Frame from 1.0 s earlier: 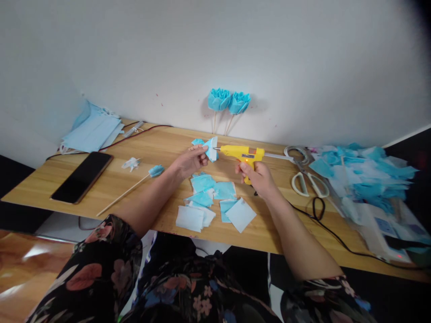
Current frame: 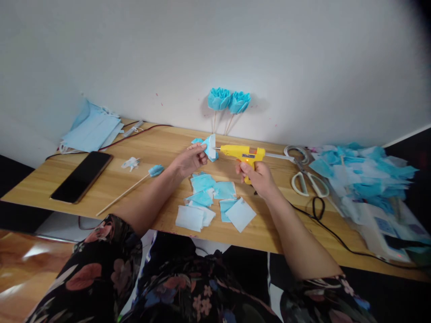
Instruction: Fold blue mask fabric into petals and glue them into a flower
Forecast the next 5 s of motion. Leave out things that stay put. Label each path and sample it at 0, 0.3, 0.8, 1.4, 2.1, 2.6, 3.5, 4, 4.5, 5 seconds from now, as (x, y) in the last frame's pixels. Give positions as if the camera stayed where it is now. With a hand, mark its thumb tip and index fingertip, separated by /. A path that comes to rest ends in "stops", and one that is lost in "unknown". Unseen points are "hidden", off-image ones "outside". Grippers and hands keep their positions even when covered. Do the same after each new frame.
yellow hot glue gun: (246, 154) (245, 154) (245, 155) (245, 155) (244, 158) (270, 146) (262, 153) stops
folded blue mask fabric petal: (210, 147) (210, 147) (210, 147) (210, 146) (210, 146) (210, 146) (213, 149) (216, 151) stops
left hand: (211, 143)/(200, 151) (211, 144)/(200, 151) (210, 145)/(204, 148) (209, 144)/(205, 148) (209, 145)/(204, 148) (209, 145)/(203, 148) (212, 143)/(202, 151) (216, 149)/(205, 155) stops
right hand: (239, 162)/(238, 173) (240, 162)/(239, 173) (239, 162)/(239, 173) (237, 163)/(239, 173) (238, 165)/(236, 162) (269, 142)/(264, 151) (282, 152)/(274, 158) (231, 142)/(226, 146) (232, 147)/(226, 145) (231, 147)/(220, 148)

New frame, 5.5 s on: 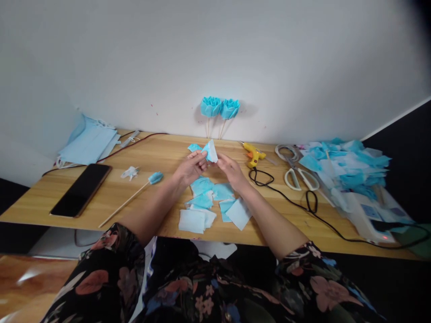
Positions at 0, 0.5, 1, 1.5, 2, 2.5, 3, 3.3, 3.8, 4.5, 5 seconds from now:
folded blue mask fabric petal: (211, 152) (215, 154) (215, 153) (215, 153) (216, 153) (216, 153) (212, 151) (212, 152) (211, 151) (215, 155) (216, 166)
left hand: (210, 149)/(200, 159) (214, 154)/(208, 159) (214, 156)/(208, 162) (214, 154)/(205, 163) (216, 155)/(208, 163) (215, 155)/(207, 162) (213, 150)/(202, 159) (212, 150)/(202, 160) (212, 150)/(202, 159) (214, 156)/(206, 163) (218, 162)/(210, 165)
right hand: (216, 159)/(208, 155) (209, 161)/(213, 161) (213, 159)/(216, 164) (213, 159)/(215, 161) (214, 158)/(217, 162) (214, 158)/(216, 160) (212, 160)/(214, 163) (213, 159)/(216, 165) (211, 161)/(211, 156) (217, 156)/(215, 157) (220, 154)/(215, 151)

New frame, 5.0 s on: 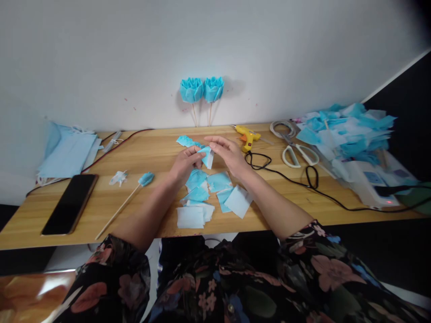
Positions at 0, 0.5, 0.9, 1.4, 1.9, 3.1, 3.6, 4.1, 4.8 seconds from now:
right hand: (209, 143)/(204, 140) (208, 146)/(205, 139) (215, 137)/(207, 139) (210, 147)/(202, 140) (211, 153)/(202, 141) (210, 150)/(202, 142) (216, 137)/(208, 138) (209, 152)/(203, 142) (216, 135)/(212, 143)

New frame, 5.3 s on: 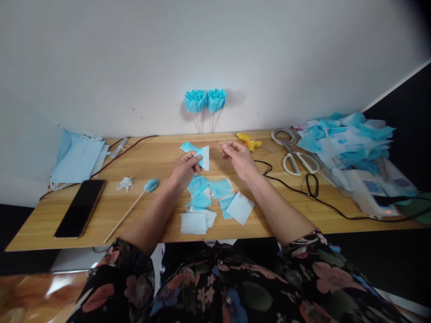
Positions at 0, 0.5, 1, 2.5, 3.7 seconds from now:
folded blue mask fabric petal: (203, 158) (208, 157) (207, 156) (208, 164) (210, 163)
left hand: (204, 154)/(199, 160) (208, 153)/(202, 158) (208, 153)/(202, 159) (210, 160)/(205, 163) (213, 162)/(207, 164)
right hand: (221, 144)/(220, 147) (231, 135)/(223, 146) (220, 143)/(213, 146) (212, 154)/(208, 152) (217, 151)/(217, 155)

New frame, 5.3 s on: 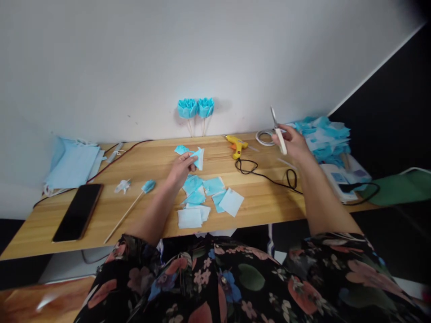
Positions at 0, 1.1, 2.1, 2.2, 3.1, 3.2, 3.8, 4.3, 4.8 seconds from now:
white-handled scissors: (278, 132) (218, 159) (218, 160) (218, 160) (218, 161) (217, 162) (217, 161) stops
right hand: (271, 134)/(275, 126) (217, 169)/(215, 156) (217, 169)/(214, 159) (216, 170)/(214, 160) (215, 172)/(214, 161) (215, 172)/(214, 161) (215, 170)/(214, 161) (216, 169)/(214, 156) (218, 167)/(215, 155)

